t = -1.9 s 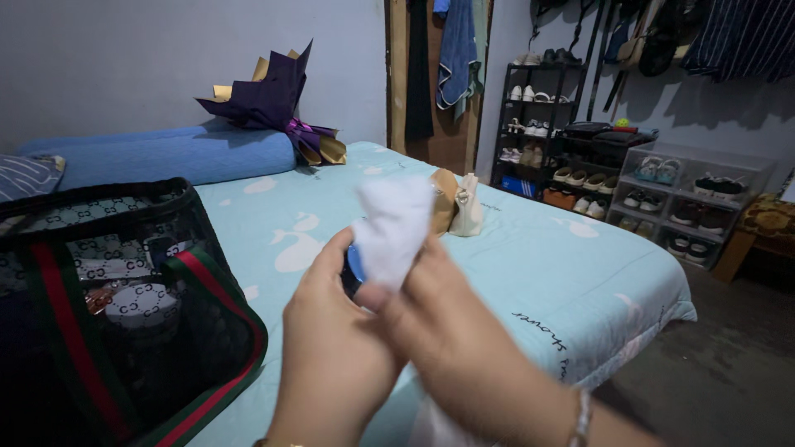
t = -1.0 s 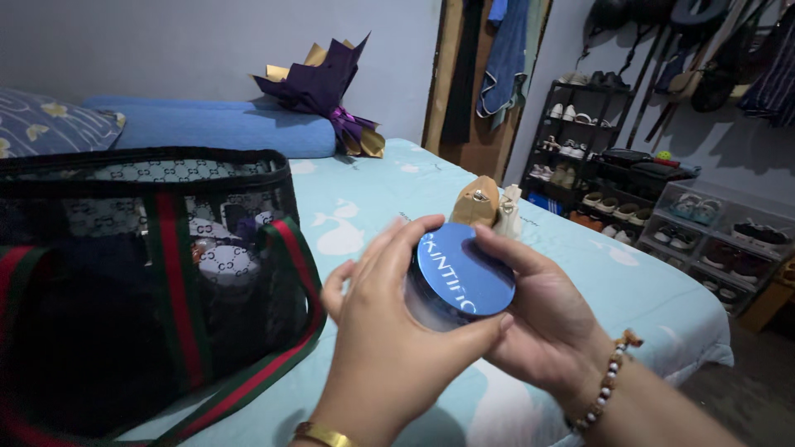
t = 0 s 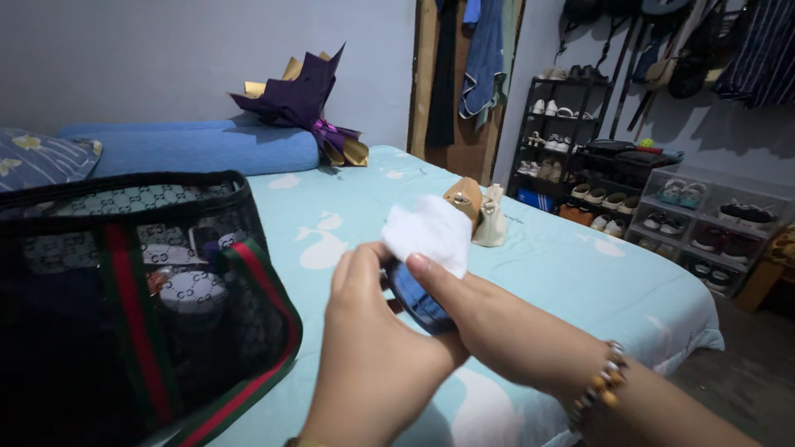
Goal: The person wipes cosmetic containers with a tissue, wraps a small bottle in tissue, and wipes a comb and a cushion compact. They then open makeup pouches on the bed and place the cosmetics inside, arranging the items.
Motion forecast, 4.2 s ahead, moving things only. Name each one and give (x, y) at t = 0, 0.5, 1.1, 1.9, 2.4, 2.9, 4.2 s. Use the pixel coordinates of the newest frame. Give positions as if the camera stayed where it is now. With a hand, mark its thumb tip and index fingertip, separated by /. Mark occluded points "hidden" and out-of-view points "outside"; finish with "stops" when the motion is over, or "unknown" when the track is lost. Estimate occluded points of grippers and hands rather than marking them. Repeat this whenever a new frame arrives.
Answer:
white tissue: (429, 236) (411, 262) (432, 318) (484, 293) (484, 241) (474, 268) (489, 384)
blue round cushion compact: (419, 296) (331, 249) (249, 247) (182, 246) stops
cream makeup pouch: (491, 217) (491, 217) (491, 217) (491, 217) (491, 217) (459, 221) (427, 294)
tan makeup pouch: (463, 201) (463, 201) (463, 201) (463, 201) (463, 201) (429, 246) (354, 277)
left hand: (470, 321)/(406, 258) (390, 275)/(320, 208) (183, 235)/(174, 238) (385, 290)/(391, 279) (414, 305)/(416, 307) (414, 283)/(412, 270) (486, 317)/(483, 317)
right hand: (415, 260)/(392, 288) (425, 296)/(387, 279) (453, 284)/(420, 288) (466, 250)/(451, 243) (446, 222)/(457, 221) (458, 250)/(460, 249) (466, 355)/(475, 296)

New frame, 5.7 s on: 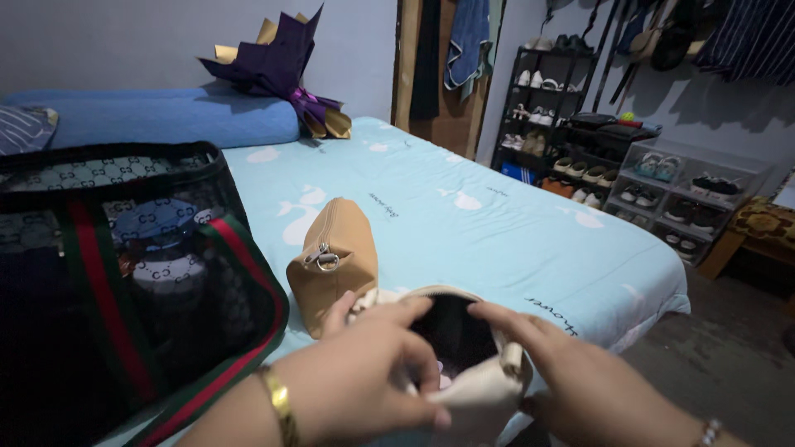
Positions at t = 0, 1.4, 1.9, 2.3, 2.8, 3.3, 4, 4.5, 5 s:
white tissue: hidden (526, 412) (555, 409) (578, 419) (546, 408) (546, 406) (546, 404) (545, 412) (460, 392)
cream makeup pouch: (453, 360) (467, 320) (520, 313) (526, 325) (482, 319) (471, 314) (485, 318) (508, 320) (510, 318)
pink lip tint tube: hidden hidden (405, 253) (382, 290) (358, 328) stops
left hand: (435, 426)/(417, 401) (452, 293)/(445, 285) (399, 277)/(390, 259) (398, 311)/(383, 289) (478, 337)/(484, 331) (475, 342)/(479, 326) (454, 288)/(445, 296) (371, 326)/(385, 306) (496, 292)/(502, 296)
right hand: (520, 413)/(479, 308) (504, 318)/(470, 330) (549, 308)/(508, 318) (564, 322)/(516, 323) (523, 305)/(500, 331) (517, 304)/(498, 329) (525, 299)/(498, 321) (544, 319)/(502, 321) (541, 305)/(491, 309)

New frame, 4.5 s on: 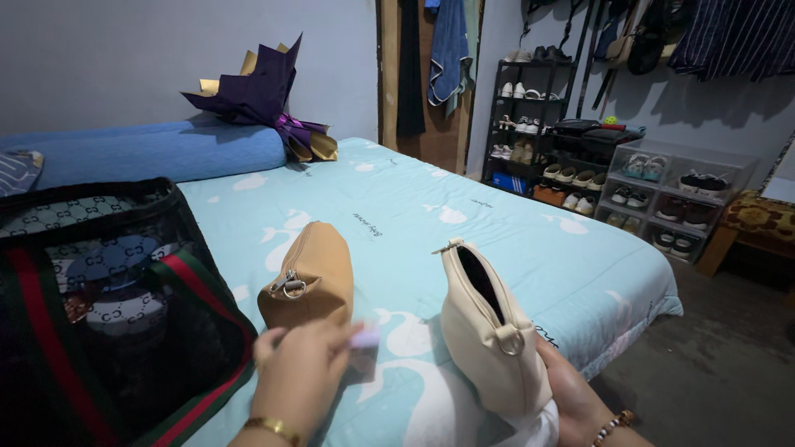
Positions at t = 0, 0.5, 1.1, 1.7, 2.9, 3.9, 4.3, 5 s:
white tissue: (537, 430) (445, 414) (532, 409) (533, 412) (565, 405) (585, 397) (565, 323) (595, 348)
cream makeup pouch: (491, 335) (490, 333) (467, 313) (500, 311) (507, 320) (497, 329) (490, 257) (491, 251)
round pink compact: hidden hidden hidden (405, 246) hidden (389, 315) (389, 315) (428, 307)
pink tweezers: hidden hidden hidden hidden hidden (502, 309) (392, 185) (453, 286)
left hand: (348, 350)/(363, 329) (465, 309)/(473, 312) (480, 367)/(486, 360) (406, 243)/(390, 244) (490, 333)/(471, 272) (493, 307)/(486, 301) (404, 194)/(402, 185) (413, 313)/(419, 289)
right hand: (530, 331)/(488, 336) (522, 318)/(473, 324) (511, 280)/(492, 297) (542, 294)/(499, 308) (560, 296)/(531, 318) (528, 294)/(525, 311) (534, 230)/(526, 238) (591, 265)/(578, 278)

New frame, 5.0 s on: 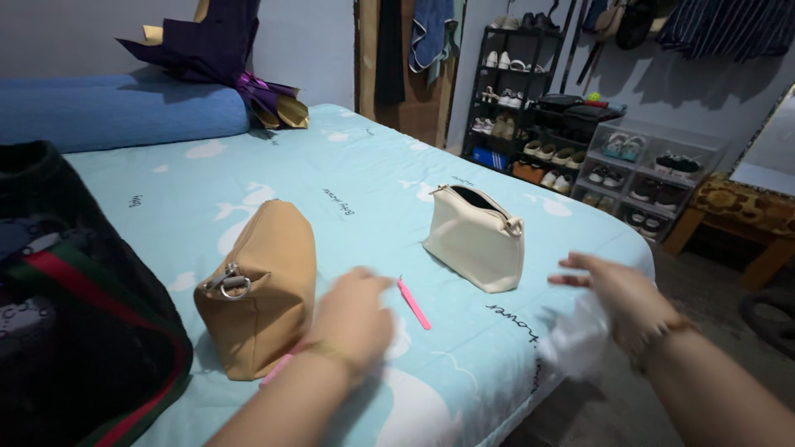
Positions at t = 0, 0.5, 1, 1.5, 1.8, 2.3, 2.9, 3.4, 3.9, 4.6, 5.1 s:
white tissue: (574, 341) (561, 403) (515, 388) (550, 405) (535, 395) (401, 385) (410, 417) (478, 425) (478, 398) (395, 438) outside
tan makeup pouch: (258, 289) (258, 289) (258, 289) (258, 289) (258, 289) (267, 290) (304, 370) (325, 370) (301, 361) (265, 385) (235, 386)
pink lip tint tube: (276, 370) (276, 370) (304, 340) (341, 320) (362, 309) stops
round pink compact: (400, 311) (422, 302) stops
left hand: (383, 309)/(391, 281) (410, 321)/(406, 305) (321, 391)/(325, 359) (379, 327)/(392, 326) (347, 299)/(349, 269) (256, 282)/(265, 268) (341, 275)/(333, 282) (246, 255)/(231, 245) (265, 305)/(250, 291) (256, 363)/(209, 407) (223, 361)/(165, 263)
right hand: (575, 255)/(560, 268) (520, 309)/(507, 328) (465, 295)/(453, 317) (490, 310)/(479, 334) (500, 306)/(490, 333) (301, 311)/(329, 287) (327, 337)/(359, 305) (401, 381)/(402, 320) (384, 297)/(404, 273) (349, 351)/(344, 362) (345, 387)/(336, 394)

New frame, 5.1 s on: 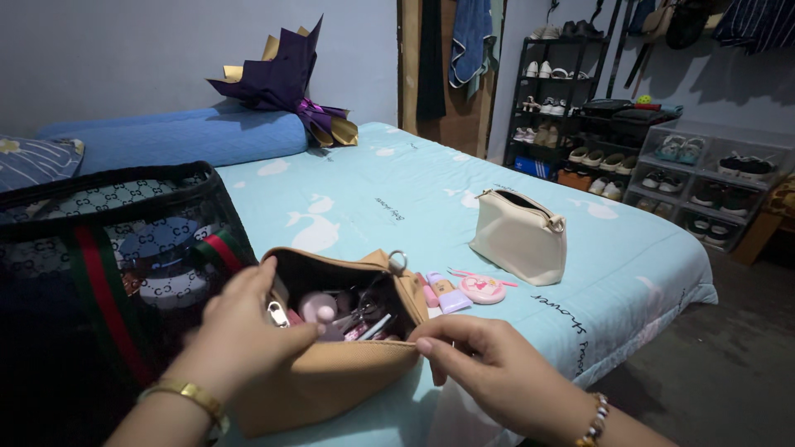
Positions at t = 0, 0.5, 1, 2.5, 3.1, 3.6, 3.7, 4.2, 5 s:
white tissue: (470, 412) (464, 432) hidden (367, 321) (418, 344) (514, 357) (517, 351) (537, 320) (518, 297)
tan makeup pouch: (333, 341) (334, 350) (343, 335) (343, 329) (348, 343) (333, 292) (326, 290) (331, 291) (322, 304)
concealer tube with maroon collar: hidden hidden hidden (448, 213) (460, 230) (483, 303) (470, 319) (435, 306) (435, 306)
left hand: (317, 327)/(269, 249) (304, 380)/(279, 292) (377, 357)/(358, 338) (420, 382)/(434, 361) (334, 312)/(348, 268) (311, 277)/(327, 222) (313, 260)/(321, 209) (302, 284)/(314, 229) (320, 319)/(296, 252)
right hand: (421, 347)/(411, 356) (397, 377)/(407, 400) (400, 367)/(412, 377) (455, 250)/(426, 266) (469, 266)/(443, 288) (491, 320)/(501, 317) (486, 333)/(490, 318) (553, 265)/(550, 244) (516, 291)/(512, 268)

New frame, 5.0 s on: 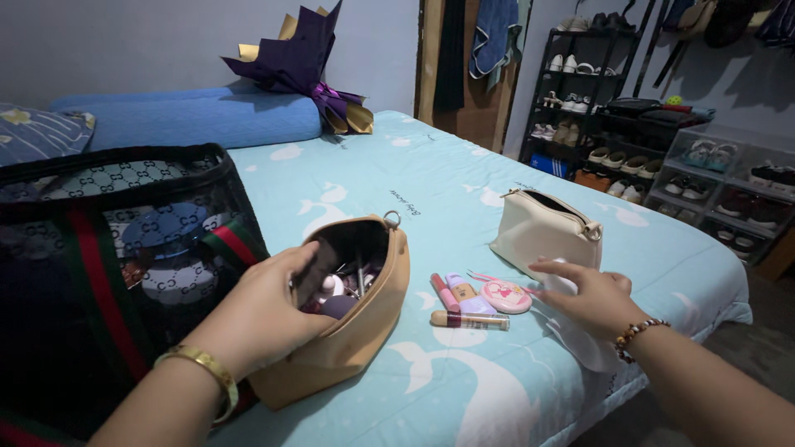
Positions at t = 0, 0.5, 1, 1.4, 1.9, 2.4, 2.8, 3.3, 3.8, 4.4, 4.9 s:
white tissue: (574, 325) (547, 297) stops
tan makeup pouch: (338, 308) (341, 305) (344, 307) (340, 314) (342, 309) (342, 309) (345, 306) (343, 308) (356, 288) (348, 296) (359, 313)
small pale pink bottle with ball cap: (330, 287) (330, 287) (337, 270) (342, 257) (444, 330) stops
small rose-red round jar: (307, 331) (307, 331) (307, 331) (307, 331) (307, 331) (307, 304) (307, 291) (466, 272) (495, 337) hidden hidden
left hand: (335, 325)/(311, 248) (309, 301)/(314, 227) (332, 323)/(321, 236) (337, 325)/(322, 237) (334, 328)/(315, 234) (337, 323)/(321, 236) (343, 326)/(320, 236) (334, 321)/(316, 245) (358, 325)/(378, 304) (388, 343)/(412, 353) (355, 309)/(349, 294)
right hand: (541, 301)/(536, 275) (514, 290)/(532, 243) (314, 293)/(318, 282) (335, 261)/(346, 244) (431, 351)/(439, 325) (326, 288)/(330, 277) (319, 306)/(328, 297) (480, 271)/(463, 258) (485, 330)/(488, 320) (437, 312)/(406, 274) (424, 346)/(423, 331)

